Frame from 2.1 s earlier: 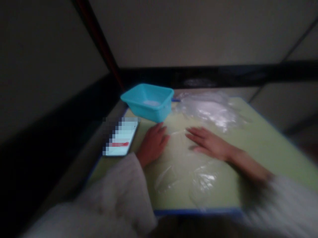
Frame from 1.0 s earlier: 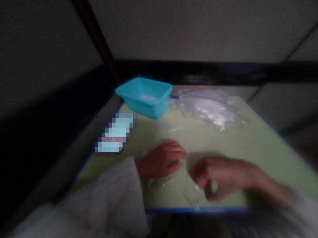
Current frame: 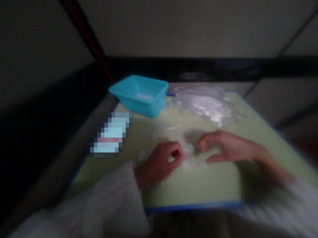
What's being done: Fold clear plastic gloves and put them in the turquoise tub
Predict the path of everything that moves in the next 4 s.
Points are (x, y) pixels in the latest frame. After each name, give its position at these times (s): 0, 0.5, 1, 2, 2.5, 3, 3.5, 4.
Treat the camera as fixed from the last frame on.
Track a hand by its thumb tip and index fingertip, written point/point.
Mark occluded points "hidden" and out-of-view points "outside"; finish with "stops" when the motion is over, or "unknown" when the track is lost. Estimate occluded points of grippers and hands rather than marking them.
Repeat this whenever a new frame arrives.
left hand: (182, 156)/(180, 161) (176, 150)/(176, 149) (173, 150)/(177, 141) (193, 193)/(199, 165) (192, 193)/(199, 166) unknown
right hand: (206, 164)/(203, 155) (205, 153)/(202, 148) (202, 145)/(201, 144) (198, 157)/(200, 159) (200, 161)/(202, 160) (221, 148)/(222, 152) (212, 141)/(212, 143) (201, 158)/(200, 157)

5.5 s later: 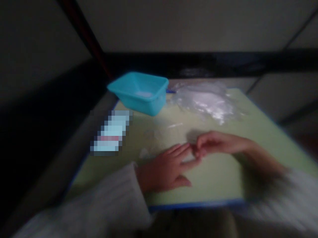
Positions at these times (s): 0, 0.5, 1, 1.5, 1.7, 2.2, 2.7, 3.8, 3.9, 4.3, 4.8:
right hand: (202, 156)/(200, 157) (216, 146)/(218, 153) (221, 142)/(226, 149) (208, 136)/(205, 138) (207, 141)/(202, 144) (203, 142)/(200, 143) (203, 141)/(199, 142) (197, 135)/(192, 131) (190, 133)/(186, 125) (179, 144)/(174, 130) (180, 144)/(175, 130)

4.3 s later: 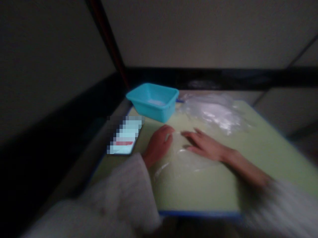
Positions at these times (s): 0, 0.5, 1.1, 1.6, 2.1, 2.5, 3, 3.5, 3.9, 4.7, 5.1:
clear plastic glove: (188, 153) (187, 154) (188, 153) (188, 153) (188, 154) (188, 159) (187, 156) (189, 158) (191, 156) (193, 156) (193, 159)
left hand: (171, 135)/(176, 133) (183, 153)/(183, 137) (182, 155)/(182, 139) (170, 138)/(171, 126) (170, 142)/(175, 129) (170, 143)/(177, 133) (203, 183)/(209, 172) (211, 216)/(219, 197) (205, 205)/(209, 198) (200, 198)/(200, 199) (173, 136)/(178, 130)
right hand: (187, 151)/(182, 137) (188, 151)/(183, 137) (207, 142)/(201, 134) (207, 150)/(198, 145) (205, 161)/(197, 160) (200, 186)/(190, 180) (207, 138)/(198, 136) (199, 146)/(190, 136) (201, 138)/(197, 134) (206, 132)/(203, 128) (206, 133)/(202, 128)

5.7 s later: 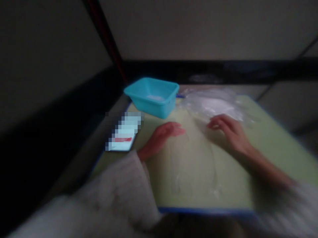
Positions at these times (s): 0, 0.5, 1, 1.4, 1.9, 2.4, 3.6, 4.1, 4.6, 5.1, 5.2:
left hand: (176, 129)/(180, 127) (178, 130)/(184, 130) (180, 134)/(185, 134) (177, 129)/(185, 132) (173, 124)/(183, 128) (175, 124)/(182, 130) (180, 133)/(185, 135) stops
right hand: (216, 121)/(210, 124) (206, 125)/(203, 135) (201, 132)/(202, 141) (216, 119)/(212, 127) (208, 125)/(205, 134) (206, 127)/(204, 137) (202, 208)/(205, 202) (200, 200)/(206, 200) (202, 201)/(206, 200) (206, 190)/(208, 197) (207, 186)/(209, 195)

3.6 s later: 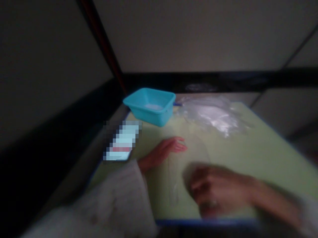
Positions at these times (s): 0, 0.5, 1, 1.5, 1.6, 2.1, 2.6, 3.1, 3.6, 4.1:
clear plastic glove: (189, 167) (189, 167) (190, 166) (189, 166) (188, 164) (190, 152) (192, 144) (193, 139) stops
left hand: (178, 140)/(184, 142) (178, 139)/(184, 144) (179, 138)/(184, 144) (179, 139)/(184, 144) (178, 139)/(185, 144) (178, 140)/(186, 147) (183, 152)/(187, 150) (177, 142)/(186, 147) stops
right hand: (202, 220)/(205, 213) (200, 210)/(207, 211) (202, 211)/(206, 210) (206, 199)/(208, 207) (207, 195)/(208, 204) (208, 165)/(209, 165) (209, 142)/(211, 145) (216, 160)/(209, 152) (209, 146)/(207, 149) (207, 143)/(203, 151)

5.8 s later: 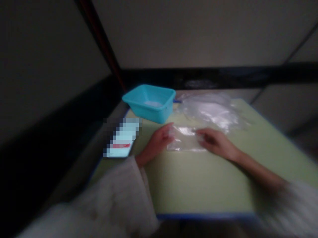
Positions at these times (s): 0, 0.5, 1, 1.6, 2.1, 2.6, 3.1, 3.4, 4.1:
left hand: (175, 139)/(173, 124) (170, 140)/(171, 133) (163, 134)/(168, 130) (162, 137)/(168, 128) (163, 137)/(168, 129) (162, 137)/(169, 129) (163, 137)/(169, 129) (162, 137)/(169, 129) (179, 151)/(184, 138)
right hand: (201, 143)/(196, 135) (200, 140)/(198, 137) (199, 143)/(194, 135) (180, 185)/(170, 156) (177, 182)/(169, 158) (177, 183)/(167, 160) (177, 182)/(168, 160) (177, 181)/(168, 160) (189, 175)/(187, 142)

